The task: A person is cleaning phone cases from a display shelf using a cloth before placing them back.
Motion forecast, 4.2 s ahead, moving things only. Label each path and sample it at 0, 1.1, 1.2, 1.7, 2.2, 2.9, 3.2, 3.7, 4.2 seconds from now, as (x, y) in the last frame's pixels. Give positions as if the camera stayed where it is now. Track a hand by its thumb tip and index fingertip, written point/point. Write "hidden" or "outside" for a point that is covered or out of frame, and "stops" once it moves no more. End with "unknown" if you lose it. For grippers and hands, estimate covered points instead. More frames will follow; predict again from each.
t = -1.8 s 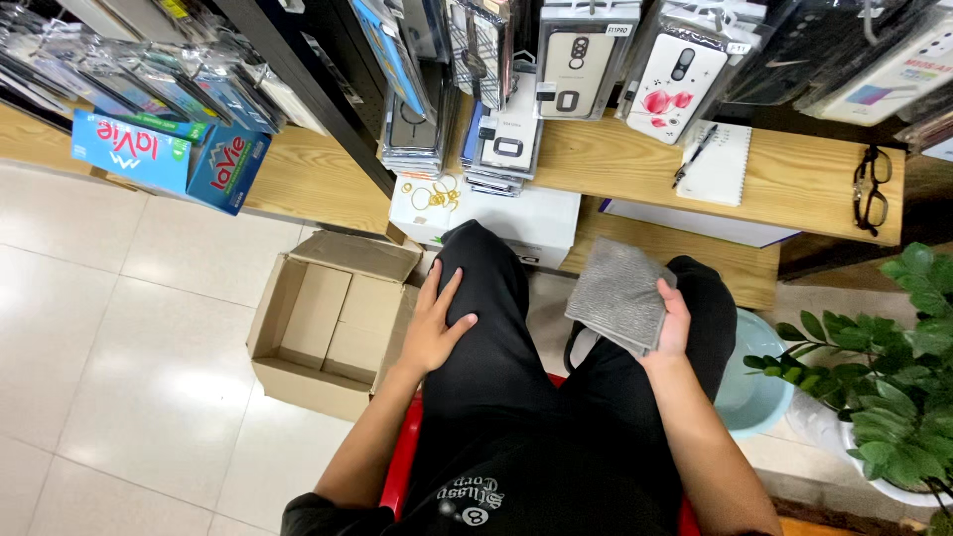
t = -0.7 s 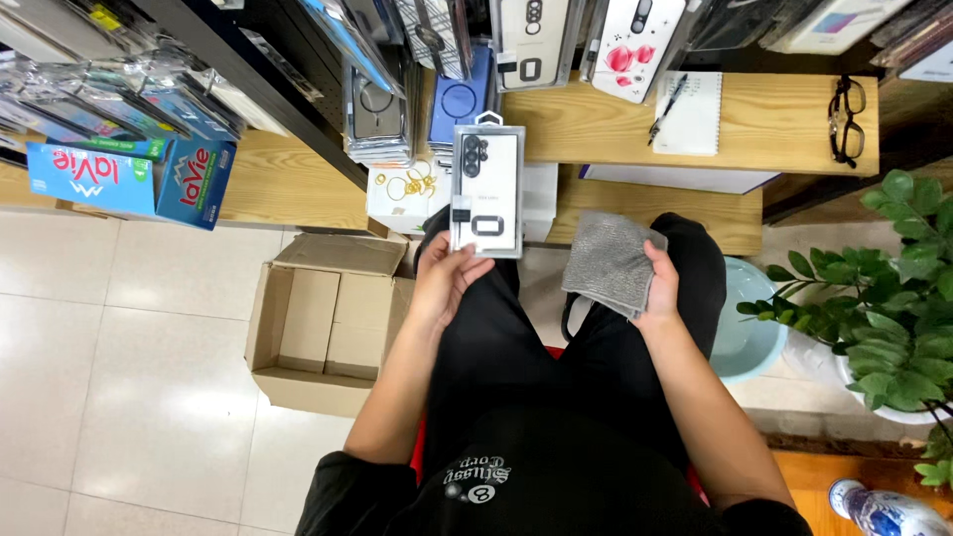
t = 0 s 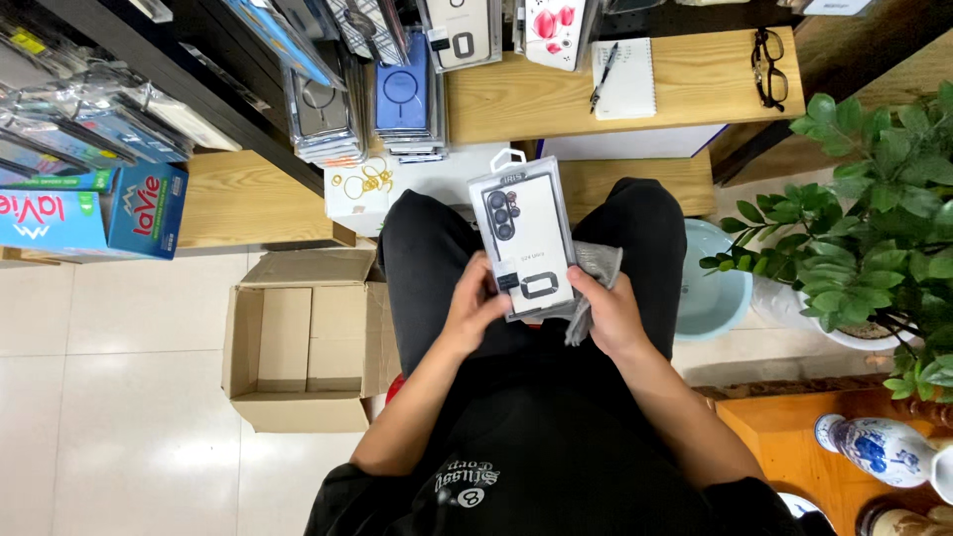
white phone case in clear retail box: (524, 241) (518, 324) (506, 331) (490, 324) (495, 314) (512, 337) (490, 279) (468, 312) (507, 403)
grey cleaning cloth: (594, 275) (557, 292) (545, 286) (517, 297) (512, 320) (534, 323) (494, 339) (501, 309) (491, 297)
left hand: (509, 289)/(507, 260) (469, 285)/(543, 255) (470, 290)/(545, 251) (500, 335)/(517, 270) (489, 346)/(497, 249) (511, 385)/(501, 287) (488, 342)/(485, 239) (427, 321)/(472, 232) (476, 332)/(482, 260)
right hand: (564, 265)/(562, 258) (558, 331)/(566, 272) (514, 354)/(523, 287) (501, 350)/(503, 281) (502, 357)/(521, 275) (542, 344)/(534, 263) (506, 363)/(511, 292) (493, 343)/(502, 268) (467, 355)/(463, 297)

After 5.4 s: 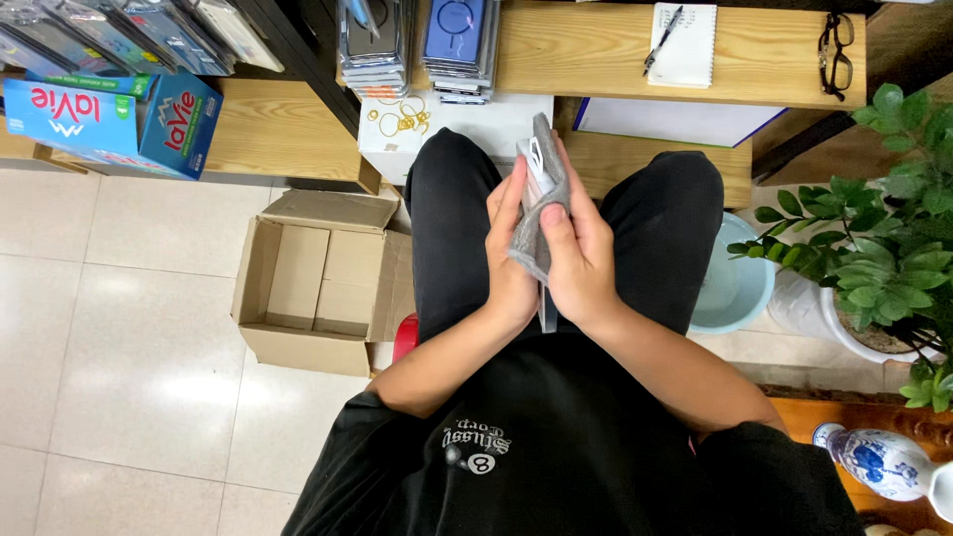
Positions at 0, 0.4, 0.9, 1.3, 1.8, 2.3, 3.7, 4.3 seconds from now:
white phone case in clear retail box: (539, 186) (500, 186) (514, 191) (505, 192) (518, 270) (532, 179) (526, 191) (530, 244)
grey cleaning cloth: (536, 216) (512, 273) (519, 230) (523, 258) (560, 202) (565, 226) (556, 226) (566, 212)
left hand: (537, 217)/(516, 161) (486, 165)/(471, 123) (498, 194)/(495, 150) (463, 183)/(520, 146) (466, 199)/(536, 163) (467, 193)/(534, 198) (465, 175)/(552, 170) (474, 201)/(549, 190)
right hand: (550, 204)/(558, 145) (513, 272)/(521, 220) (513, 235)/(523, 168) (489, 305)/(494, 238) (490, 272)/(494, 192) (493, 289)/(490, 231) (495, 302)/(482, 254) (553, 225)/(550, 175)

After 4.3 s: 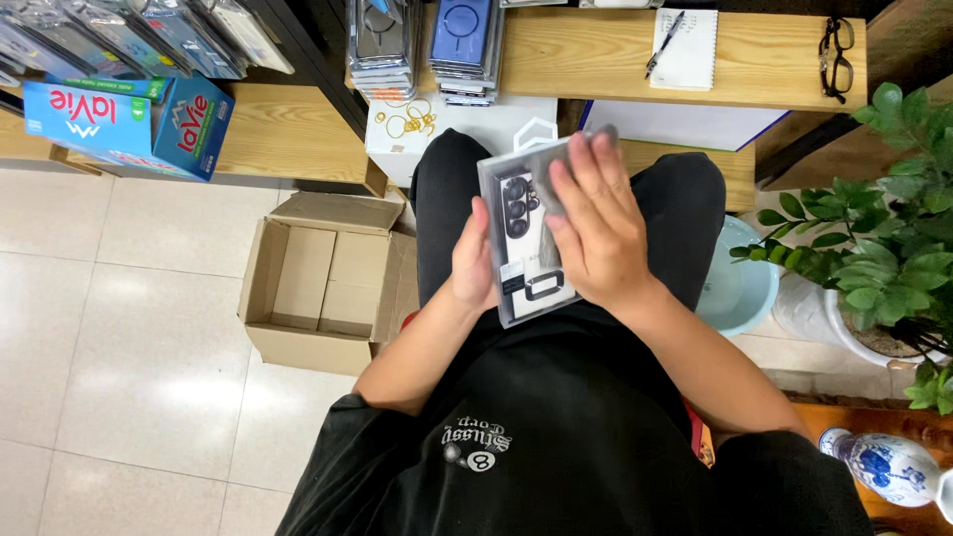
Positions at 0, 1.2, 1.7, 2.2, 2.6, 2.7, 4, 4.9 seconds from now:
white phone case in clear retail box: (529, 235) (501, 198) (529, 224) (497, 189) (506, 177) (504, 177) (535, 194) (470, 169)
grey cleaning cloth: (563, 201) (553, 256) (574, 190) (539, 236) (540, 232) (539, 233) (537, 230) (514, 255)
left hand: (473, 193)/(547, 183) (437, 163)/(481, 166) (472, 180)/(514, 191) (439, 148)/(502, 132) (450, 161)/(527, 147) (446, 160)/(528, 142) (495, 254)/(511, 160) (430, 155)/(455, 117)
right hand: (550, 215)/(547, 164) (547, 246)/(564, 199) (569, 181)/(586, 135) (540, 237)/(545, 192) (490, 291)/(480, 242) (491, 300)/(478, 253) (533, 218)/(552, 155) (494, 282)/(501, 227)

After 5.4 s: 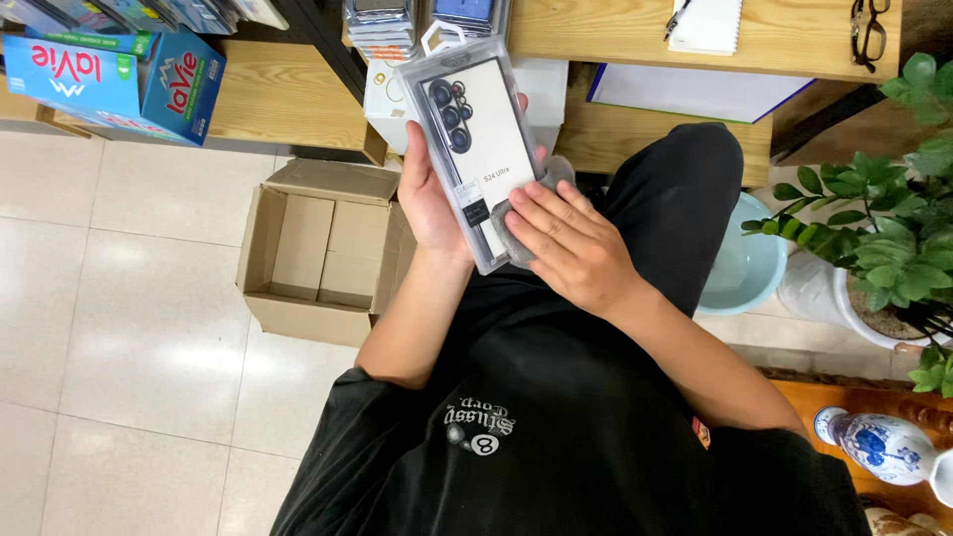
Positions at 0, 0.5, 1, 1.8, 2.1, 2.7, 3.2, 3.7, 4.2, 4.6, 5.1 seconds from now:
white phone case in clear retail box: (476, 152) (488, 165) (492, 165) (530, 193) (481, 144) (467, 120) (442, 137) (455, 174) (447, 152) (477, 193) (452, 153)
grey cleaning cloth: (533, 211) (548, 214) (600, 197) (593, 101) (555, 210) (583, 201) (560, 220) (572, 205) (542, 257) (570, 230) (538, 272)
left hand: (412, 126)/(476, 81) (420, 136)/(496, 91) (423, 149)/(469, 110) (475, 173)/(505, 132) (407, 120)/(436, 75) (379, 114)/(427, 65) (373, 195)/(403, 58) (411, 252)/(411, 108) (417, 254)/(409, 103) (449, 281)/(458, 131) (435, 255)/(422, 100)
right hand: (521, 248)/(507, 216) (530, 261)/(512, 234) (625, 181)/(607, 163) (587, 132)/(594, 81) (551, 202)/(552, 161) (604, 198)/(603, 165) (573, 220)/(568, 179) (583, 186)/(570, 153) (558, 233)/(541, 210) (581, 193)/(569, 170) (557, 247)/(539, 223)

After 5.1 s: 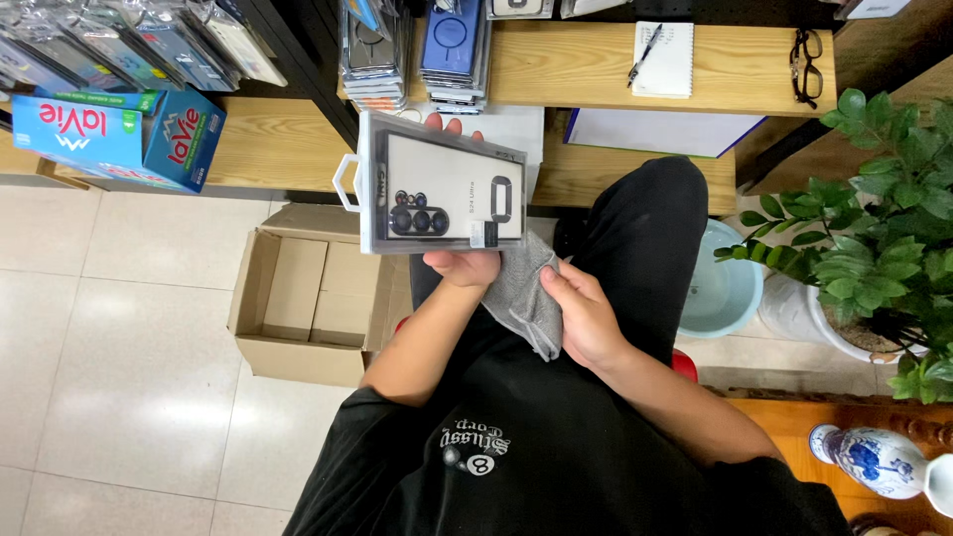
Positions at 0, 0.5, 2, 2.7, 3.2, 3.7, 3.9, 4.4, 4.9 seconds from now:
white phone case in clear retail box: (442, 185) (480, 233) (515, 253) (528, 264) (548, 236) (515, 242) (523, 292) (524, 291) (530, 216)
grey cleaning cloth: (526, 295) (561, 243) (559, 191) (575, 184) (598, 198) (636, 219) (543, 219) (549, 225) (543, 238)
left hand: (429, 276)/(414, 140) (454, 307)/(459, 176) (493, 239)/(519, 211) (472, 236)/(512, 203) (558, 240)/(511, 171) (478, 235)/(542, 184) (510, 264)/(527, 173) (517, 228)/(538, 182) (485, 223)/(558, 220)
right hand: (542, 271)/(525, 250) (566, 217)/(554, 193) (514, 268)/(512, 204) (574, 212)/(587, 160) (590, 210)/(610, 170) (661, 231)/(646, 182) (533, 285)/(528, 223) (502, 287)/(514, 210) (492, 306)/(485, 254)

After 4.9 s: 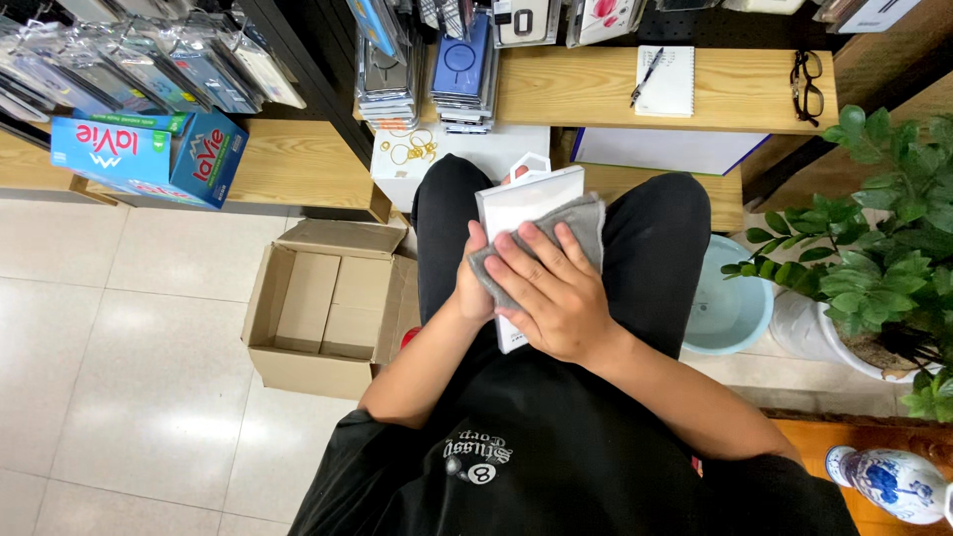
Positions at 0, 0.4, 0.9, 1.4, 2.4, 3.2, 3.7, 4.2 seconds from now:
white phone case in clear retail box: (532, 223) (537, 293) (502, 216) (532, 277) (496, 232) (531, 266) (529, 271) (527, 273)
grey cleaning cloth: (543, 243) (564, 208) (520, 281) (545, 190) (584, 247) (555, 202) (565, 226) (568, 221)
left hand: (489, 230)/(559, 228) (497, 227)/(556, 236) (440, 179)/(525, 160) (485, 214)/(540, 206) (441, 182)/(514, 170) (489, 244)/(524, 189) (508, 283)/(543, 211) (485, 211)/(543, 212)
right hand: (495, 309)/(488, 258) (514, 267)/(510, 213) (498, 340)/(475, 304) (533, 234)/(530, 173) (597, 259)/(586, 221) (544, 239)/(544, 202) (536, 276)/(543, 231) (515, 285)/(509, 239)

